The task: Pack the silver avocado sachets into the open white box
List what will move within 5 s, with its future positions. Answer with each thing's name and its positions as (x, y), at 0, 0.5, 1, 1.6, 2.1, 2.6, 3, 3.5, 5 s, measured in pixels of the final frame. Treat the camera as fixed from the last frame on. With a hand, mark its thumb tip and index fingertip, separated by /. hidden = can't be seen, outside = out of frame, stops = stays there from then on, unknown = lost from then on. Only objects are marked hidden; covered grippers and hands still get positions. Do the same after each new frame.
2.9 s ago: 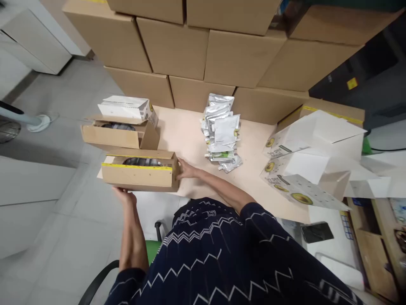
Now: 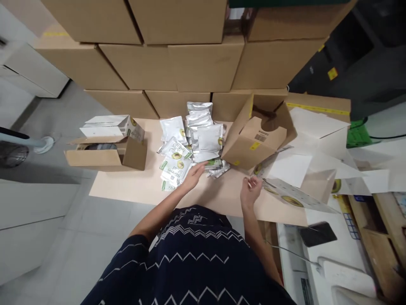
plain brown cardboard box: (108, 154) (104, 158) (103, 156) (152, 116) (109, 96) (72, 179) (82, 172) (75, 174) (75, 174)
white avocado-print box: (111, 128) (111, 128) (111, 128) (111, 128) (111, 128) (111, 128) (111, 128) (103, 131) (160, 116)
left hand: (204, 168)/(207, 166) (74, 173)/(88, 168) (83, 184)/(81, 171) (124, 92)/(144, 106) unknown

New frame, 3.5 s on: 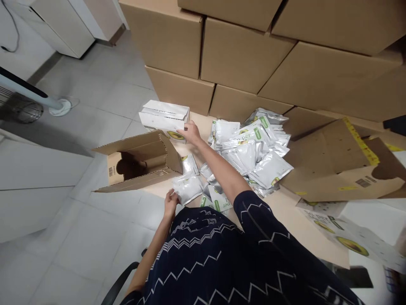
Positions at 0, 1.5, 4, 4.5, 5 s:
white avocado-print box: (165, 119) (296, 133) (239, 192) (216, 192) (198, 202)
left hand: (177, 193)/(175, 191) (271, 140)/(263, 86) (190, 168)/(204, 170) (184, 178)/(192, 179) (157, 192)/(163, 184)
right hand: (177, 129)/(180, 130) (271, 158)/(271, 164) unknown

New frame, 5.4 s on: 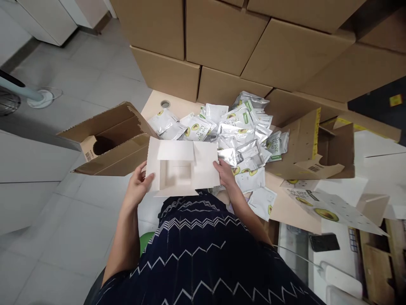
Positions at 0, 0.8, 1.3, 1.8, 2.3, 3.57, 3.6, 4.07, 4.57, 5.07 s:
plain brown cardboard box: (111, 142) (112, 138) (161, 82) (173, 85) stops
white avocado-print box: (179, 168) (173, 170) (168, 174) (169, 172) (164, 172) (154, 174) (154, 174) (139, 176) stops
left hand: (155, 173)/(147, 161) (114, 144)/(108, 146) (148, 86)/(150, 86) (139, 108)/(141, 95) (159, 189)/(166, 175) (168, 208)/(170, 190) (167, 208)/(170, 190) (163, 206)/(162, 190) (157, 191)/(160, 191) (159, 194)/(161, 194)
right hand: (213, 161)/(212, 158) (189, 168)/(201, 156) (185, 172)/(194, 158) (188, 173)/(193, 160) (180, 177)/(184, 160) (173, 178)/(177, 160) (172, 177)/(177, 160) (157, 175)/(161, 159) (168, 144)/(163, 139) (177, 133)/(177, 135)

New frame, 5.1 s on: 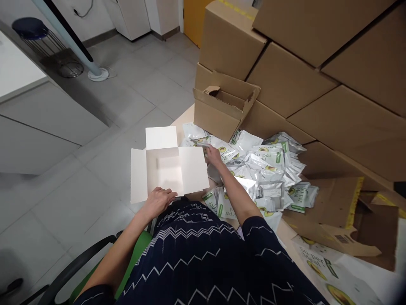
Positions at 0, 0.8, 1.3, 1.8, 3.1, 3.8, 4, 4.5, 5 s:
white avocado-print box: (165, 169) (179, 164) (184, 166) (184, 168) (172, 177) (186, 172) (186, 173) (186, 171) (187, 170)
silver avocado sachet: (214, 173) (179, 179) (176, 191) (178, 194) (190, 204) (190, 204) (190, 204) hidden hidden
silver avocado sachet: hidden hidden hidden hidden (197, 150) (230, 151) (195, 180) (180, 197) (188, 200)
left hand: (175, 197)/(175, 198) (184, 200)/(185, 196) (183, 199)/(185, 196) (183, 198)/(181, 192) (169, 207)/(173, 208) (182, 204)/(183, 206) (182, 205)/(183, 206) (184, 202)/(184, 203) (184, 202)/(184, 193)
right hand: (210, 147)/(208, 147) (197, 177)/(192, 169) (190, 190)/(185, 187) (188, 194)/(186, 194) (201, 151)/(201, 153) (254, 154)/(248, 152) (210, 175)/(206, 176) (180, 191)/(182, 193) (186, 197)/(185, 199)

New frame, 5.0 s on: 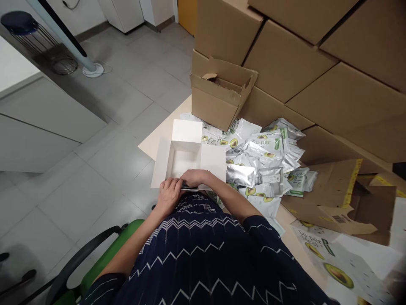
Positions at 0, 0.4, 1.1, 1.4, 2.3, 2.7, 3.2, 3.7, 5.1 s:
white avocado-print box: (185, 158) (181, 164) (174, 173) (177, 170) (186, 159) stops
silver avocado sachet: (187, 186) (181, 179) (181, 179) (181, 179) (181, 179) (181, 179) (181, 179) hidden hidden
silver avocado sachet: (189, 118) (189, 118) (190, 122) (189, 124) (194, 154) (182, 158) (177, 165) (179, 174) (190, 174)
left hand: (183, 190)/(183, 181) (177, 191)/(178, 192) (170, 199)/(173, 198) (170, 196)/(173, 196) (182, 186)/(182, 185) (182, 187)/(183, 185) (183, 186)/(183, 184) (183, 186)/(183, 184) (183, 178)/(183, 177)
right hand: (185, 185)/(185, 187) (199, 140)/(194, 142) (183, 131)/(189, 121) (188, 133)/(189, 130) (208, 157)/(203, 151) (189, 155)/(183, 152) (186, 170)/(185, 170) (192, 178)/(189, 178) (214, 138)/(215, 140)

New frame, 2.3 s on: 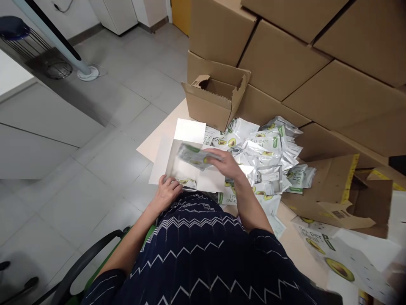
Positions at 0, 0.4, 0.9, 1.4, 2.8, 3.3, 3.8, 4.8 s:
silver avocado sachet: (193, 156) (181, 160) (176, 168) (178, 176) (190, 176) stops
silver avocado sachet: hidden hidden (211, 134) (211, 134) (211, 134) (210, 134) (249, 131) (187, 167)
left hand: (182, 188)/(182, 187) (183, 189)/(183, 187) (183, 188)/(183, 186) (183, 188)/(183, 186) (183, 180)/(183, 179) (182, 180)/(184, 178) (182, 181)/(186, 178) (185, 180)/(190, 176)
right hand: (207, 158)/(202, 153) (189, 157)/(183, 154) (185, 171)/(185, 172) (192, 179)/(189, 179) (212, 138)/(214, 141) (213, 139)/(216, 141) (266, 135)/(264, 136) (177, 163)/(176, 164)

